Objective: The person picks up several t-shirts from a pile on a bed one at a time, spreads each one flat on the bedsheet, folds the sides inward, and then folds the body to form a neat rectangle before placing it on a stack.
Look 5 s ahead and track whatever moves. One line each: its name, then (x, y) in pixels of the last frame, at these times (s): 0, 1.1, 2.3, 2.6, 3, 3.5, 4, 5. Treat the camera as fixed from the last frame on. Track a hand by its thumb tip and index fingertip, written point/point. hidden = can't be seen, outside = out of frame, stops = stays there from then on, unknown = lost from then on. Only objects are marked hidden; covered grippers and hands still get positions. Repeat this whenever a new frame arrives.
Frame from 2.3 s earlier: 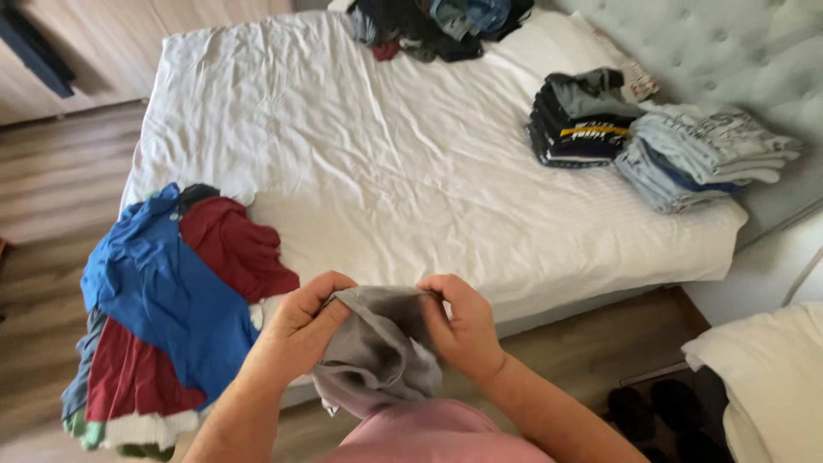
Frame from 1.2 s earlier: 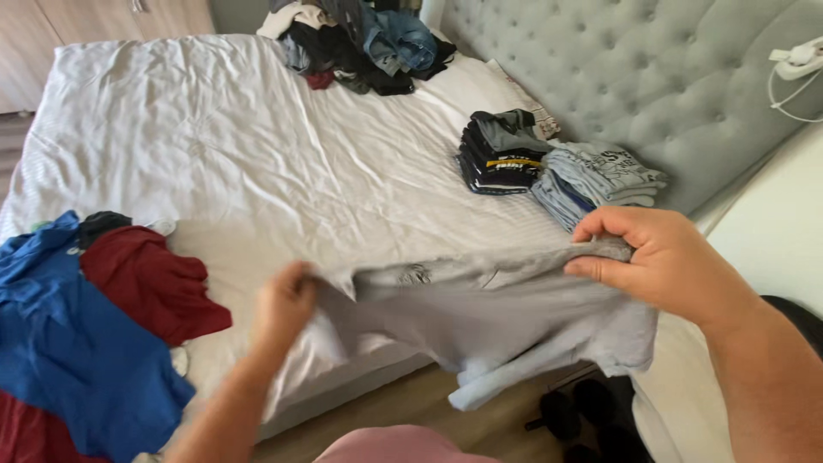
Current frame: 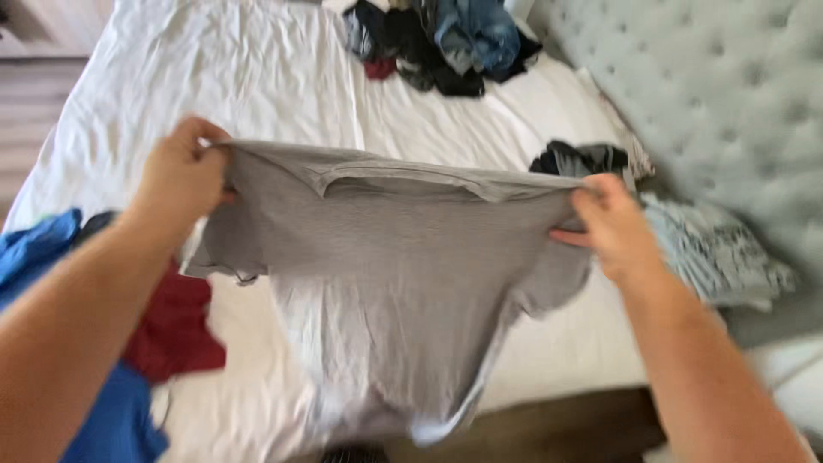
plain light grey t-shirt: (392, 277) (389, 163) (391, 265) (387, 265) (365, 266) (388, 244) (408, 248) (409, 258)
left hand: (218, 148)/(226, 138) (291, 205)/(296, 196) (299, 325)/(298, 321) (299, 330)/(287, 330) (306, 351)/(295, 350) (385, 327)/(378, 326) (372, 333)/(358, 327) (368, 341)/(358, 334)
right hand: (578, 189)/(582, 184) (499, 194)/(500, 193) (507, 312)/(515, 312) (436, 253)/(439, 251) (310, 183)/(320, 181) (346, 170)/(349, 168) (424, 260)/(426, 259) (471, 289)/(484, 281)

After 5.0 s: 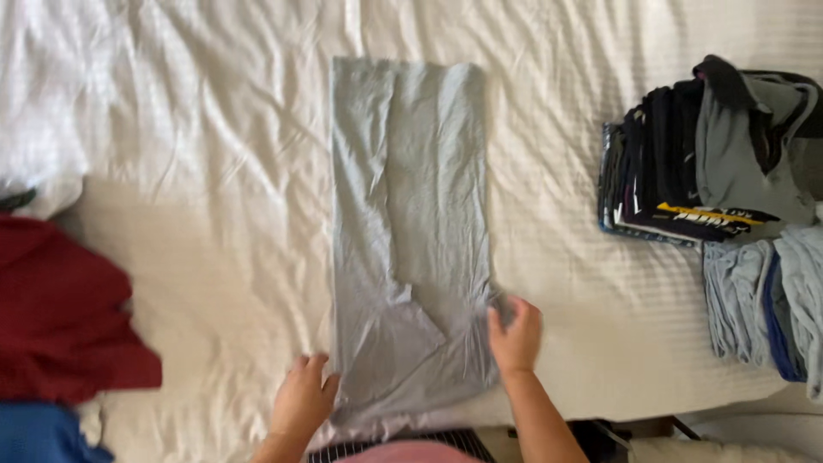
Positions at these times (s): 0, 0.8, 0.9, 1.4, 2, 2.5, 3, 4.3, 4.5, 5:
plain light grey t-shirt: (411, 238) (439, 228) (438, 224) (394, 217) (392, 247) (393, 255) (389, 229) (386, 276) (386, 279) (387, 272)
left hand: (338, 374)/(328, 356) (470, 115)/(465, 104) (464, 110)/(463, 105) (354, 155)/(347, 145) (333, 407)/(341, 373) (328, 398)/(332, 386) (331, 116)/(326, 122) (334, 264)/(333, 249) (334, 194)/(324, 191) (365, 212)/(367, 197)
right hand: (489, 310)/(510, 298) (509, 334)/(505, 319) (500, 344)/(493, 322) (447, 372)/(456, 360) (467, 401)/(461, 383) (448, 405)/(443, 381) (439, 128)/(443, 132) (447, 266)/(436, 250) (436, 202)/(446, 207) (390, 204)/(394, 179)

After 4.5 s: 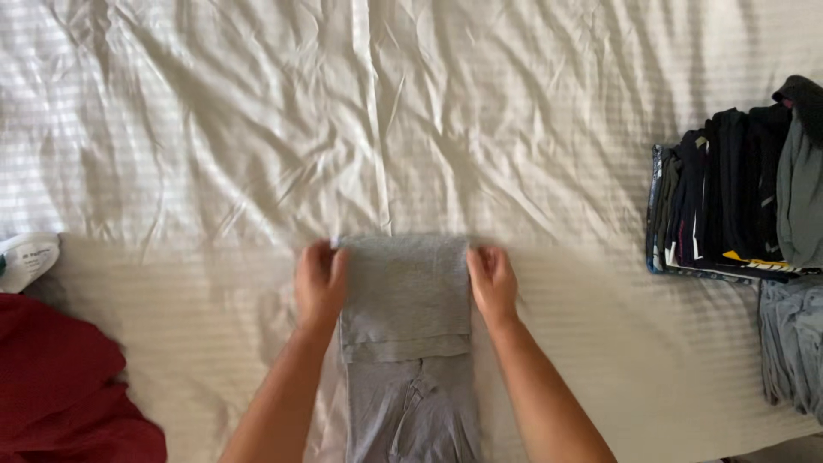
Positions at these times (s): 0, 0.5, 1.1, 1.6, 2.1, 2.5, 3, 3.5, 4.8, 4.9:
plain light grey t-shirt: (406, 341) (408, 336) (408, 349) (405, 292) (402, 293) (401, 291) (401, 293) (395, 289) outside (681, 447)
left hand: (346, 256)/(333, 249) (381, 271)/(384, 254) (357, 438)/(392, 423) (355, 327)/(337, 312) (343, 325)/(347, 335) (345, 255)/(340, 253) (349, 321)/(347, 339) (349, 300)/(343, 318) (558, 449)/(539, 451) (693, 453)/(676, 443)
right hand: (464, 257)/(474, 258) (412, 267)/(416, 240) (477, 428)/(444, 418) (463, 319)/(462, 305) (459, 315)/(462, 328) (461, 295)/(464, 304) (463, 309)/(473, 309) (449, 307)/(462, 317) outside outside

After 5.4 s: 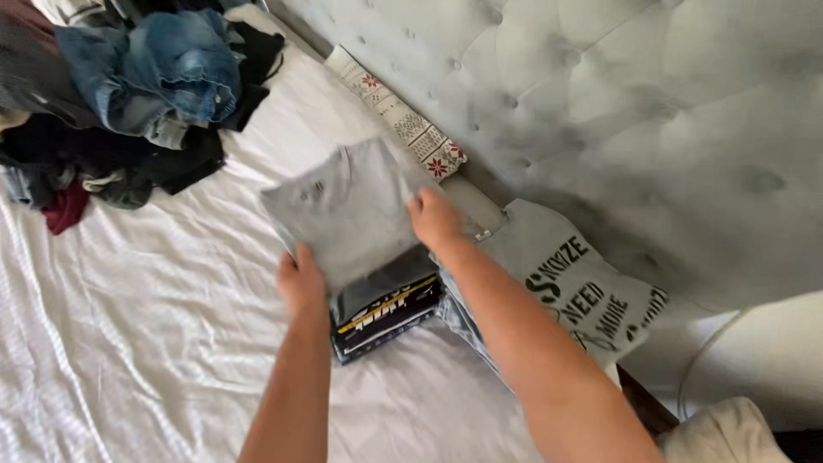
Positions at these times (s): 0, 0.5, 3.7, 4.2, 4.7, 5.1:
plain light grey t-shirt: (347, 216) (359, 250) hidden (377, 209) stops
left hand: (304, 249)/(306, 256) (329, 277)/(328, 294) unknown
right hand: (408, 206)/(415, 208) (418, 241)/(422, 245) unknown

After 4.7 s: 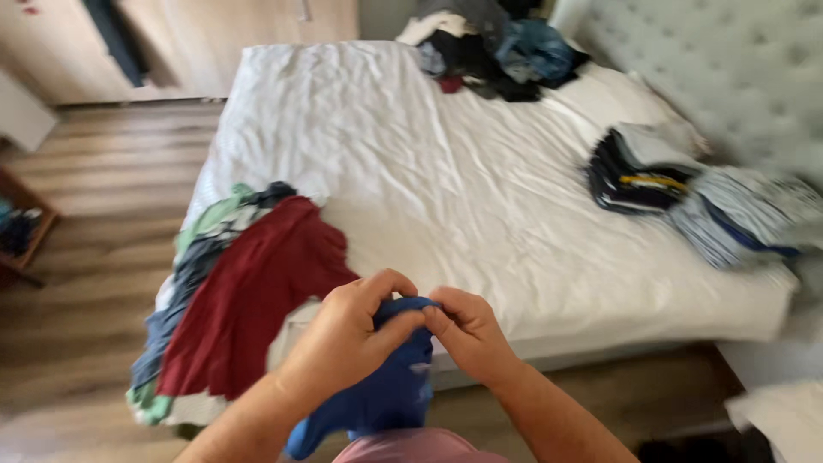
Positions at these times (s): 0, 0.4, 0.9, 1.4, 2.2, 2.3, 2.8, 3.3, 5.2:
blue t-shirt with white football print: (383, 373) (577, 385) (700, 379) (670, 375) (695, 392) (676, 382) (674, 375) (658, 361) (524, 93)
left hand: (414, 315)/(408, 301) (594, 337)/(611, 332) (758, 308)/(762, 311) (698, 301)/(685, 303) (626, 334)/(624, 329) (611, 322)/(610, 315) (574, 312)/(577, 300) (512, 309)/(516, 297) (429, 124)/(429, 122)
right hand: (425, 312)/(428, 326) (604, 361)/(617, 365) (701, 415)/(701, 362) (728, 335)/(715, 331) (787, 342)/(765, 331) (793, 338)/(780, 328) (802, 354)/(803, 330) outside (625, 101)/(621, 101)

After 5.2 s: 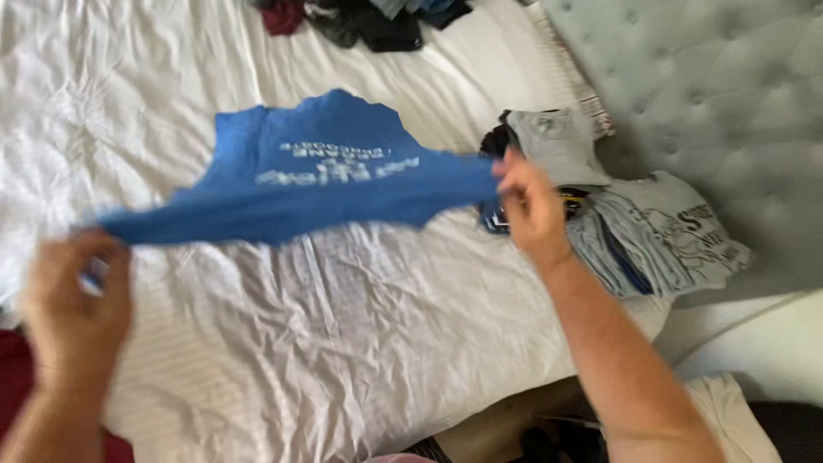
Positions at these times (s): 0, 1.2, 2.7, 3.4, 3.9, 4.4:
blue t-shirt with white football print: (321, 174) (337, 267) (344, 250) (362, 260) stops
left hand: (117, 251)/(117, 246) (203, 374)/(182, 382) (361, 347)/(359, 340) (326, 404)/(324, 414) (333, 405)/(323, 411) (334, 408)/(323, 410)
right hand: (508, 189)/(501, 191) (466, 305)/(480, 299) (322, 175)/(330, 173) (393, 347)/(404, 344) (400, 344)/(401, 338) (339, 387)/(325, 349)

